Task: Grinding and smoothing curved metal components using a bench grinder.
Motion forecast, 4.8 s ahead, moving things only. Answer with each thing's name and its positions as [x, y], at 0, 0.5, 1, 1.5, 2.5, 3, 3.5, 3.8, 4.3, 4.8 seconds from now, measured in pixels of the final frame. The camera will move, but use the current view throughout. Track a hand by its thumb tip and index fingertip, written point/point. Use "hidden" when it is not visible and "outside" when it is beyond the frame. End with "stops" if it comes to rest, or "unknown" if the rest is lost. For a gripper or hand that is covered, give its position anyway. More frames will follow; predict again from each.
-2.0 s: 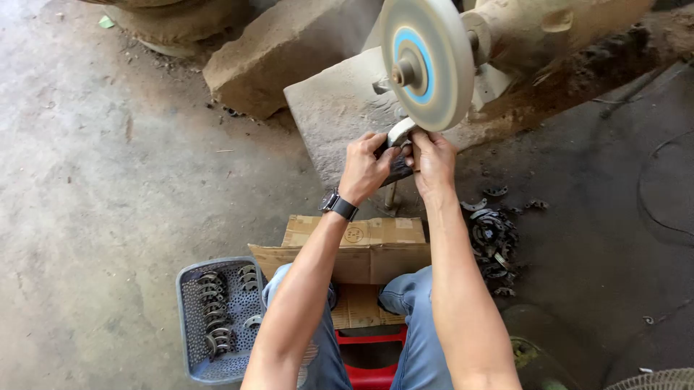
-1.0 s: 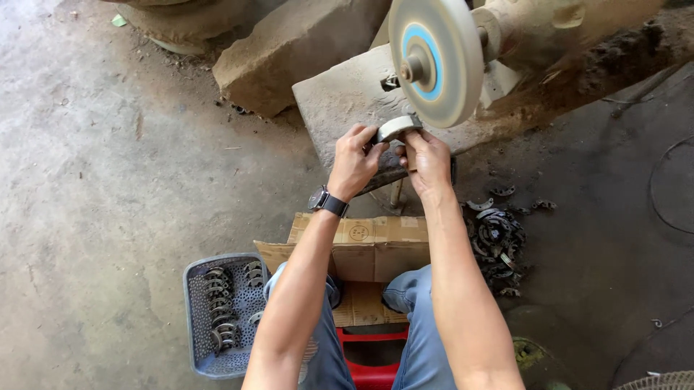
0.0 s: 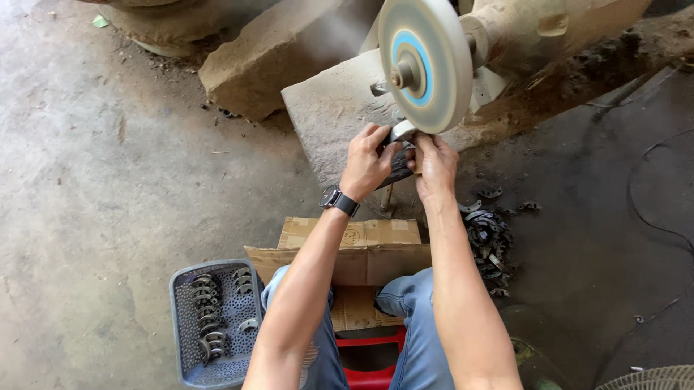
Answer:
curved metal brake shoe: [402, 130] [399, 131] [396, 129] [395, 133] [392, 129] [393, 126] [392, 124] [389, 127] [383, 128] [404, 134]
brown curved brake lining: [419, 163] [414, 164] [410, 164] [414, 164] [406, 160] [408, 157] [405, 159] [407, 160] [400, 160] [420, 165]
left hand: [397, 144]/[392, 130] [387, 146]/[382, 128] [385, 145]/[383, 129] [391, 150]/[387, 136] [383, 151]/[379, 136] [386, 145]/[381, 136] [379, 144]/[376, 129] [384, 146]/[379, 130] [378, 144]/[374, 130] [397, 147]/[393, 130]
right hand: [419, 132]/[413, 129] [413, 135]/[405, 131] [409, 133]/[403, 129] [414, 133]/[407, 133] [403, 129]/[397, 130] [407, 124]/[401, 128] [403, 128]/[398, 125] [407, 130]/[402, 128] [399, 130]/[394, 127] [424, 137]/[419, 132]

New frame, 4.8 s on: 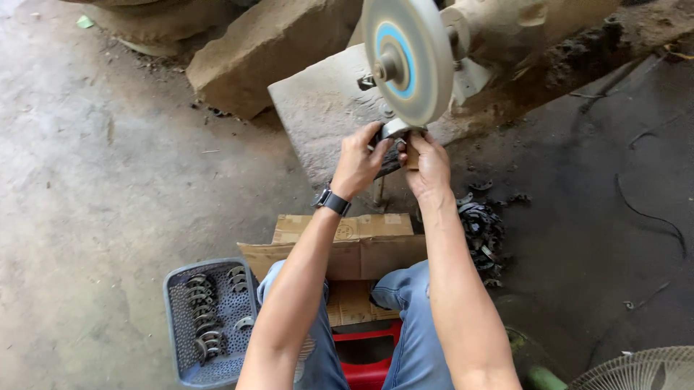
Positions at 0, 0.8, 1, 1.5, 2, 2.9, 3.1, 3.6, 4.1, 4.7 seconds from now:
left hand: [388, 140]/[384, 124] [383, 133]/[378, 121] [377, 136]/[370, 118] [396, 135]/[390, 124] [381, 133]/[375, 119] [399, 131]/[392, 122] [401, 127]/[394, 115] [406, 129]/[399, 119] [399, 138]/[392, 121] [407, 129]/[400, 120]
right hand: [415, 130]/[410, 125] [407, 123]/[401, 118] [401, 127]/[396, 122] [417, 126]/[411, 125] [404, 127]/[397, 124] [421, 126]/[413, 123] [422, 125]/[415, 123] [427, 125]/[420, 122] [421, 131]/[416, 127] [428, 123]/[422, 120]

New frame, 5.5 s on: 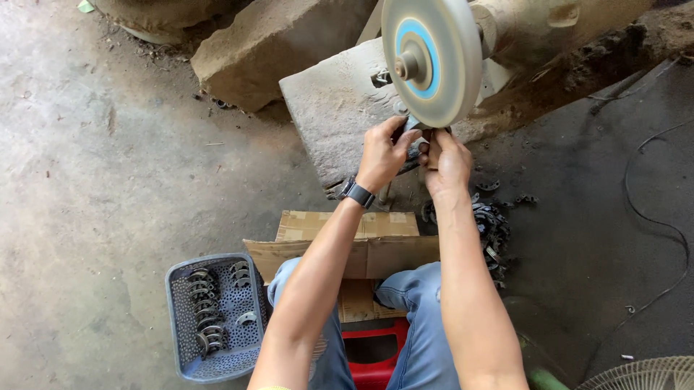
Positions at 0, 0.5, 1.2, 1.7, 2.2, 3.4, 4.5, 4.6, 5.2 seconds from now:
curved metal brake shoe: [414, 124] [413, 127] [408, 125] [408, 123] [391, 123] [403, 123] [400, 126] [399, 126] [394, 120]
brown curved brake lining: [434, 157] [432, 160] [426, 154] [422, 157] [405, 155] [418, 157] [416, 157] [417, 156] [410, 153]
left hand: [417, 131]/[410, 126] [416, 134]/[407, 129] [409, 133]/[404, 128] [401, 138]/[395, 125] [381, 140]/[376, 129] [397, 138]/[394, 130] [390, 148]/[387, 134] [392, 147]/[388, 133] [388, 141]/[383, 129]
right hand: [441, 127]/[433, 123] [438, 130]/[432, 126] [432, 123]/[427, 118] [424, 127]/[419, 124] [406, 125]/[400, 120] [422, 124]/[416, 118] [416, 125]/[411, 122] [417, 125]/[412, 120] [410, 119]/[405, 116]

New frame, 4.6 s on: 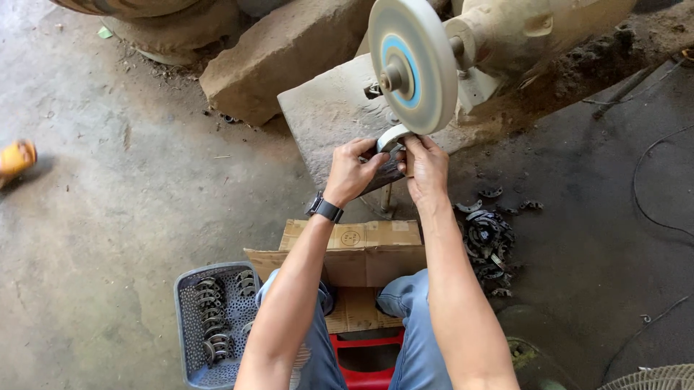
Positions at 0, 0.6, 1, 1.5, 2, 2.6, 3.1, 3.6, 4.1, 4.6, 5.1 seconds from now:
curved metal brake shoe: [390, 136] [386, 131] [386, 130] [386, 131] [387, 133] [383, 129] [358, 143] [300, 254] [305, 334] [284, 344] [269, 356]
brown curved brake lining: [410, 165] [403, 162] [402, 161] [401, 163] [403, 164] [400, 160] [383, 171] [353, 244] [328, 305] [285, 350] [263, 365]
left hand: [384, 157]/[380, 143] [379, 151]/[375, 140] [379, 149]/[374, 137] [376, 151]/[371, 136] [378, 153]/[373, 138] [375, 150]/[371, 138] [344, 169]/[336, 150] [262, 331]/[271, 306] [290, 358]/[283, 332] [277, 351]/[280, 318] [255, 361]/[261, 326]
right hand: [408, 134]/[404, 130] [401, 129]/[397, 126] [400, 128]/[395, 126] [399, 130]/[394, 127] [402, 131]/[396, 128] [398, 129]/[393, 127] [375, 141]/[364, 145] [358, 258]/[349, 245] [341, 325]/[322, 286] [305, 360]/[274, 341] [280, 371]/[250, 352]

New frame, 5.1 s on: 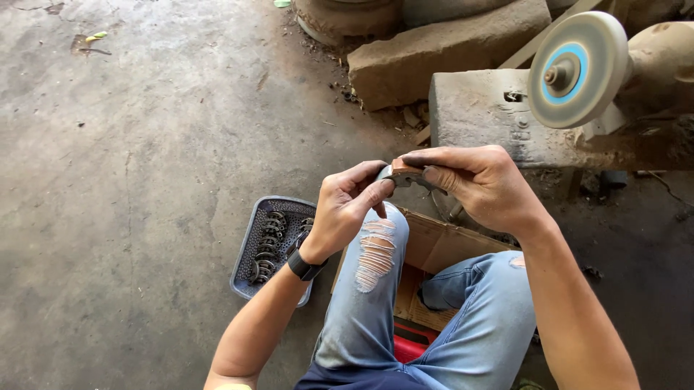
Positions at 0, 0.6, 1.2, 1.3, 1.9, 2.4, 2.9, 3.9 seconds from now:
curved metal brake shoe: [404, 178] [405, 182] [407, 183] [410, 184] [416, 189] [431, 187] [517, 160] [517, 149]
brown curved brake lining: [412, 168] [410, 175] [414, 174] [415, 175] [424, 183] [505, 178] [511, 190] [518, 180]
left hand: [386, 184]/[394, 171] [383, 191]/[392, 176] [388, 189]/[393, 173] [389, 190]/[396, 173] [388, 191]/[399, 178] [408, 199]/[412, 175] [502, 162]/[500, 163] [517, 150]/[509, 149]
right hand: [422, 176]/[408, 156] [419, 180]/[401, 165] [427, 183]/[410, 161] [428, 181]/[410, 161] [415, 168]/[416, 171] [520, 166]/[513, 136] [521, 172]/[519, 168] [531, 160]/[526, 158]

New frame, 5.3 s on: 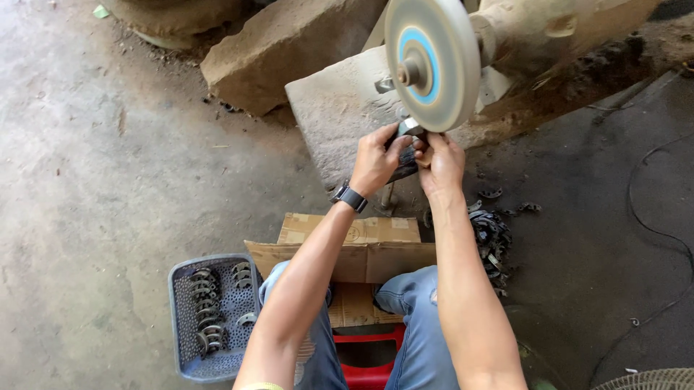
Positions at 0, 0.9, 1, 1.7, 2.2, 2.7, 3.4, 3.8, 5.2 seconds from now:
curved metal brake shoe: [409, 127] [405, 134] [412, 136] [406, 136] [409, 133] [403, 134] [404, 135] [405, 134] [384, 141]
brown curved brake lining: [426, 157] [421, 166] [431, 165] [425, 163] [425, 165] [421, 164] [421, 167] [421, 168] [404, 179]
left hand: [406, 137]/[405, 126] [398, 150]/[395, 139] [410, 147]/[407, 136] [404, 149]/[397, 142] [397, 153]/[392, 143] [397, 153]/[389, 150] [394, 152]/[390, 136] [394, 152]/[390, 138] [369, 156]/[366, 139]
right hand: [433, 127]/[427, 124] [423, 137]/[418, 134] [433, 136]/[428, 131] [425, 133]/[420, 132] [423, 134]/[419, 133] [420, 132]/[417, 135] [419, 134]/[414, 134] [420, 134]/[413, 135] [400, 147]/[393, 143]

